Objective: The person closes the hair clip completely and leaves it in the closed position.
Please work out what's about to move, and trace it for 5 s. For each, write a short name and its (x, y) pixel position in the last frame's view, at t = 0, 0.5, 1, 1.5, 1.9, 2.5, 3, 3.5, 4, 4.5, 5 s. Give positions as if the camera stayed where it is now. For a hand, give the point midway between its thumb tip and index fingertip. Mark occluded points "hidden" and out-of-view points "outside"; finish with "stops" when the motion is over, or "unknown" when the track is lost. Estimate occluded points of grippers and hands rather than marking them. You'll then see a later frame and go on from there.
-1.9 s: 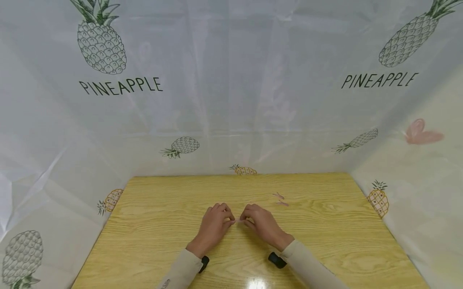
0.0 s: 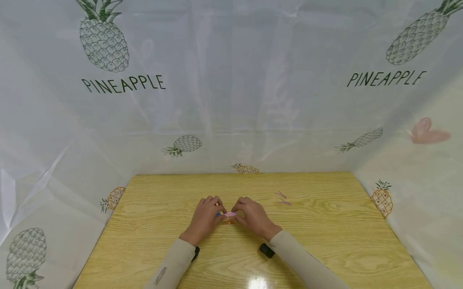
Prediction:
pink snap hair clip: (286, 202) (286, 202) (286, 202) (286, 202) (286, 202) (286, 202) (286, 202) (286, 202) (286, 201) (277, 205) (262, 210)
left hand: (227, 219) (226, 218) (226, 219) (226, 219) (234, 216) (261, 214) (273, 211) (280, 210) (283, 210) (277, 213) (261, 213)
right hand: (233, 218) (231, 217) (231, 218) (231, 218) (244, 214) (272, 208) (286, 206) (291, 206) (291, 208) (282, 212) (269, 215)

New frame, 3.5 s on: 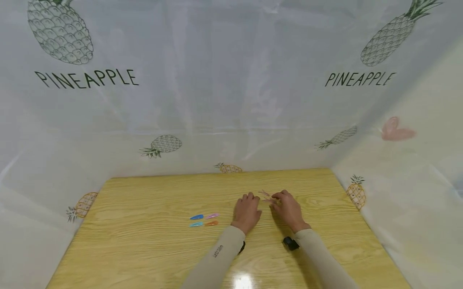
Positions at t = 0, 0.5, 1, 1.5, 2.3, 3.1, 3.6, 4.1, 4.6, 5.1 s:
pink snap hair clip: (268, 200) (268, 200) (260, 204) (244, 210) (229, 215) (218, 224) (215, 229) (212, 234) (212, 233) (210, 231)
left hand: (262, 209) (265, 209) (259, 212) (244, 213) (228, 220) (215, 231) (212, 237) stops
right hand: (273, 204) (273, 206) (264, 210) (251, 215) (234, 220) (222, 229) (219, 234) (218, 238) (215, 238) (213, 234)

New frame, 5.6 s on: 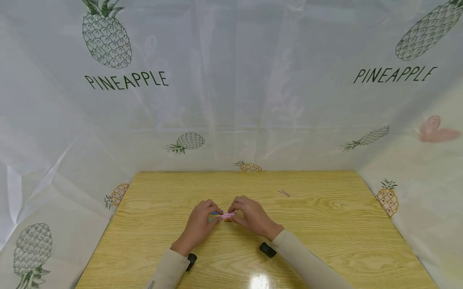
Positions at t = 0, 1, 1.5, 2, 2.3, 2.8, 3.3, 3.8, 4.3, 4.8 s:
pink snap hair clip: (226, 216) (217, 203) stops
left hand: (222, 222) (213, 209) (213, 208) (214, 208) (214, 209) (224, 206) (244, 207) (259, 207) (271, 204) (278, 202)
right hand: (230, 220) (219, 208) (218, 207) (218, 208) (219, 208) (232, 202) (257, 200) (277, 198) (288, 199) (291, 198)

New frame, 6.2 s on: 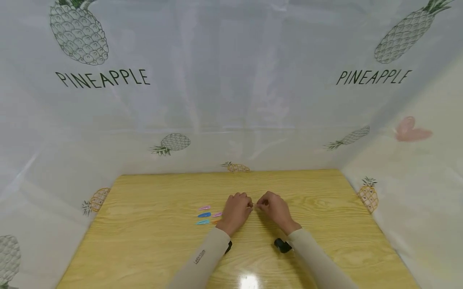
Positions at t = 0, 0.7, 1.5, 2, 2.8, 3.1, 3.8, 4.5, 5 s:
pink snap hair clip: (254, 206) (236, 213) (228, 220) (225, 224) (224, 217) (223, 217) (218, 209) (218, 205) (219, 206)
left hand: (254, 211) (236, 217) (225, 226) (222, 228) (220, 224) (220, 223) (217, 214) (217, 209) (217, 210)
right hand: (259, 209) (241, 218) (233, 226) (230, 228) (229, 223) (227, 221) (224, 214) (222, 209) (222, 209)

